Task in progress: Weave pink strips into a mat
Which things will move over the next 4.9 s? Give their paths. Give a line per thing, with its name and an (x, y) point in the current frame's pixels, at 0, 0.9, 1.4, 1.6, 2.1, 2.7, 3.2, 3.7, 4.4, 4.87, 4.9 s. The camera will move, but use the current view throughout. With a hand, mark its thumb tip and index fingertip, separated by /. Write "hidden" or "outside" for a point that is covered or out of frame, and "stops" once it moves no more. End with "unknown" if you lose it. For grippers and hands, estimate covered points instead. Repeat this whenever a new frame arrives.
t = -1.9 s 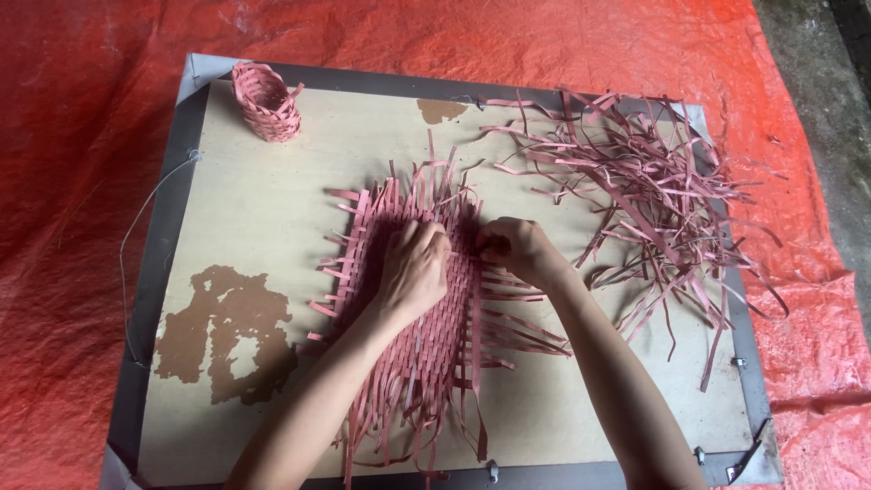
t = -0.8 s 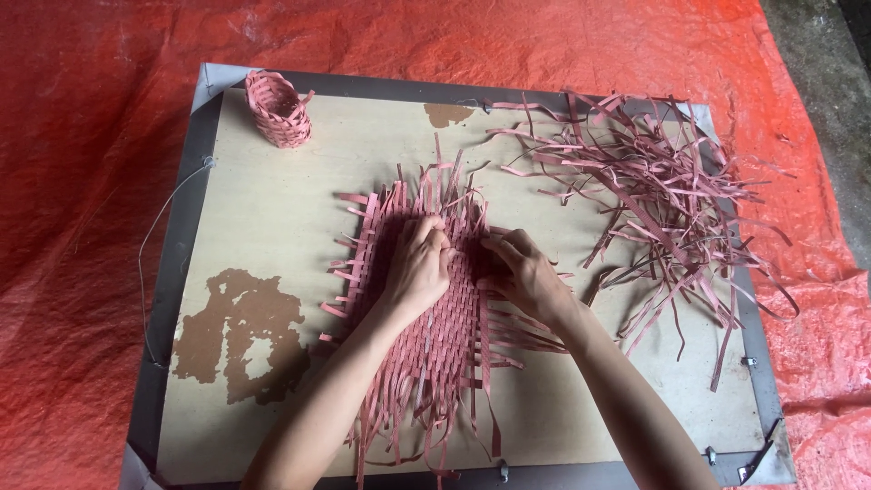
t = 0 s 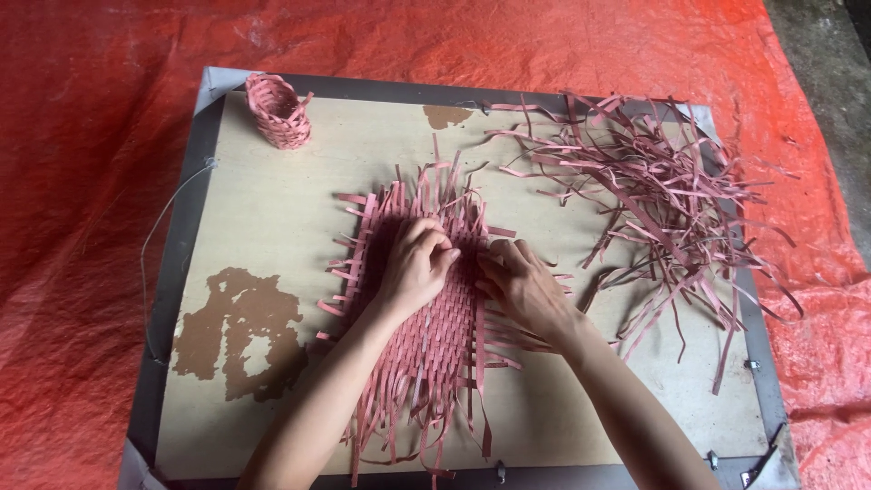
left hand: (455, 252)/(446, 254) (449, 270)/(446, 256) stops
right hand: (482, 285)/(482, 269) (457, 253)/(470, 256) (466, 257)/(477, 253) (467, 260)/(479, 256) (464, 256)/(467, 252) (468, 269)/(464, 267) (470, 261)/(467, 255) (470, 264)/(468, 262) (469, 254)/(465, 247) stops

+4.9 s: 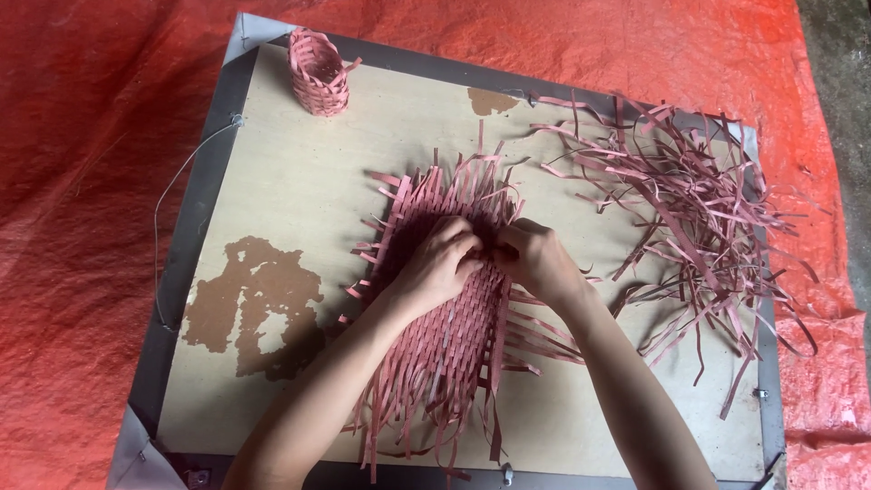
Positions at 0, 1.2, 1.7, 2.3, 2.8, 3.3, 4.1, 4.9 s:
right hand: (495, 251)/(499, 246) (500, 258)/(494, 247) (500, 250)/(494, 245) (502, 261)/(500, 253) (494, 264)/(496, 253) (494, 261)/(503, 251) (491, 262)/(505, 254) (523, 291)/(513, 285)

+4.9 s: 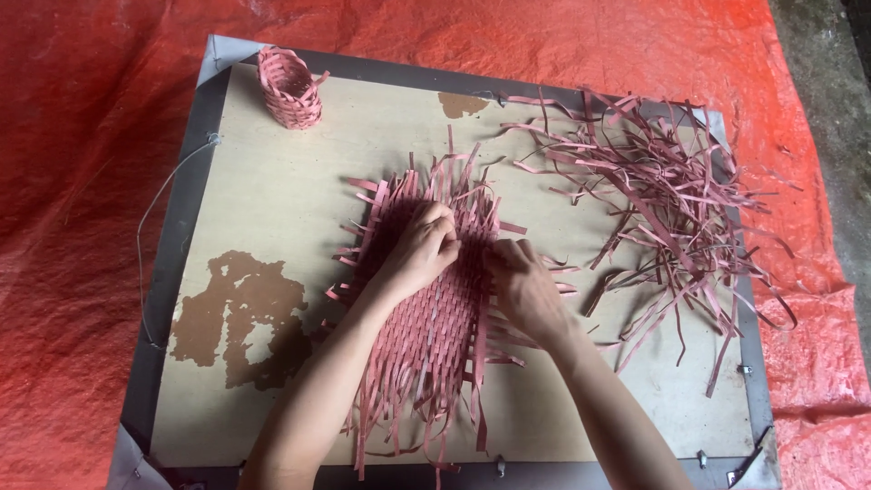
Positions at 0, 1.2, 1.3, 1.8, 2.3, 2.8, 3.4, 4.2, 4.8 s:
right hand: (500, 275)/(491, 271) (461, 248)/(470, 241) (461, 245)/(472, 238) (467, 251)/(474, 253) (462, 254)/(463, 255) (470, 250)/(481, 247) (469, 258)/(470, 250) (471, 251)/(475, 246) (464, 256)/(467, 250)

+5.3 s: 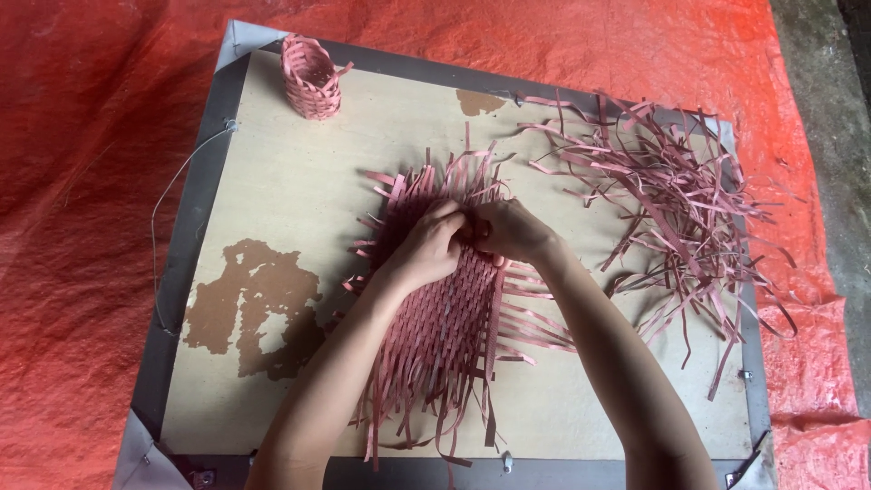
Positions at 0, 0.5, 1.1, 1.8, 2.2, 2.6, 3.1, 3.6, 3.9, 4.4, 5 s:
left hand: (449, 242)/(462, 239) (442, 237)/(460, 233) (461, 243)/(464, 236) (461, 241)/(463, 240) (459, 241)/(460, 241) (437, 232)/(459, 234) (457, 241)/(461, 240) (470, 252)/(476, 244) (490, 274)/(492, 247) stops
right hand: (475, 251)/(478, 243) (465, 243)/(470, 237) (513, 250)/(506, 246) (509, 276)/(508, 246) (505, 279)/(504, 261) (485, 244)/(476, 238) (518, 254)/(508, 243) (494, 280)/(503, 228) (496, 282)/(498, 227) (496, 285)/(510, 221) (507, 287)/(509, 269)

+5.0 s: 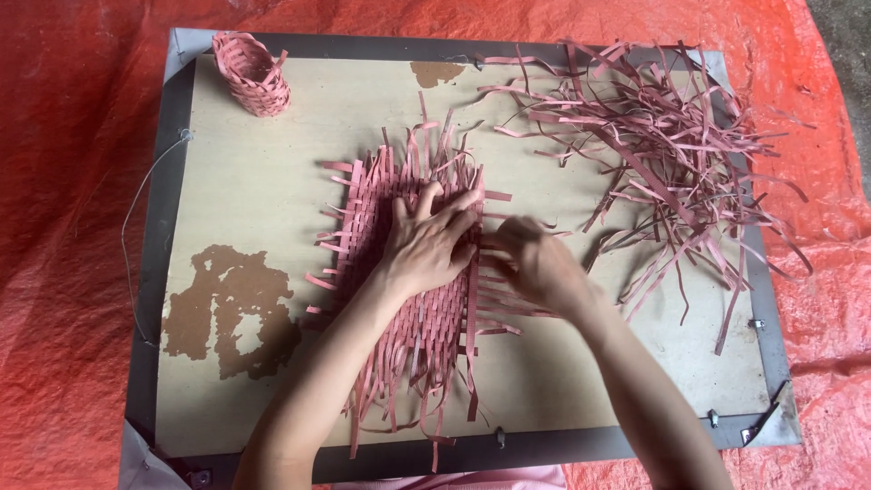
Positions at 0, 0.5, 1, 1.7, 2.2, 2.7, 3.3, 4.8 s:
left hand: (467, 245)/(467, 220) (454, 227)/(463, 223) (471, 232)/(473, 217) (468, 235)/(469, 232) (320, 219)/(337, 199) (339, 275)/(368, 257) (453, 293)/(471, 275) (454, 271)/(469, 263)
right hand: (485, 264)/(486, 245) (463, 343)/(469, 292) (464, 342)/(472, 295) (460, 338)/(469, 300) (485, 315)/(482, 298) (542, 296)/(532, 283) (476, 316)/(467, 287) (507, 310)/(493, 300)

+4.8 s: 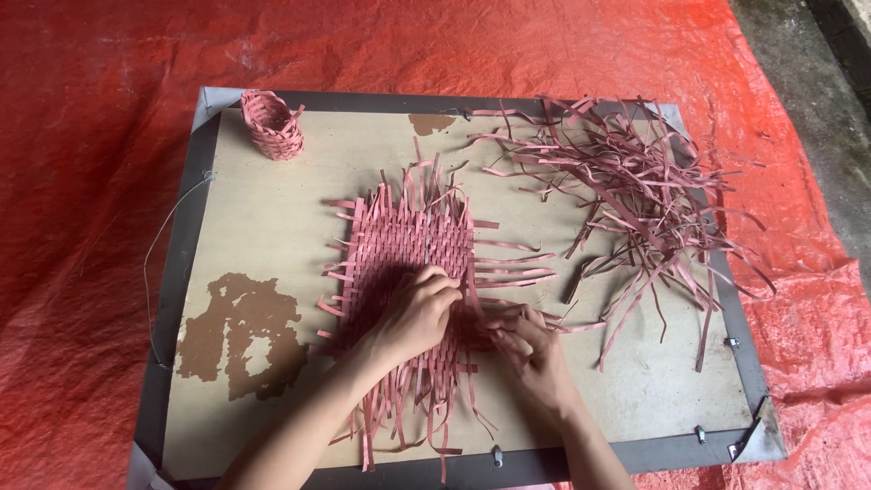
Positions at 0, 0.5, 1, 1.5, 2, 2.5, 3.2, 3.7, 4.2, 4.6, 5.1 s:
pink weaving strip: (472, 305) (486, 282) (491, 264) (492, 266) (473, 294) (472, 298) (485, 282) (479, 282) (471, 310) (469, 297) (465, 282)
left hand: (447, 301)/(462, 293) (449, 296)/(459, 299) (482, 276)/(479, 277) (469, 284)/(468, 283) (461, 290)/(462, 291) (446, 295)/(474, 284) (480, 299)/(473, 302) (461, 288)/(463, 289) (454, 288)/(468, 282) (463, 278)/(469, 276) (461, 271)/(461, 268)
right hand: (497, 334)/(484, 325) (498, 280)/(498, 280) (501, 249)/(500, 247) (510, 249)/(508, 252) (485, 317)/(473, 313) (476, 333)/(466, 329) (482, 290)/(493, 293) (497, 293)/(500, 301) (467, 339)/(466, 323) (459, 339)/(452, 326) (464, 333)/(454, 329)

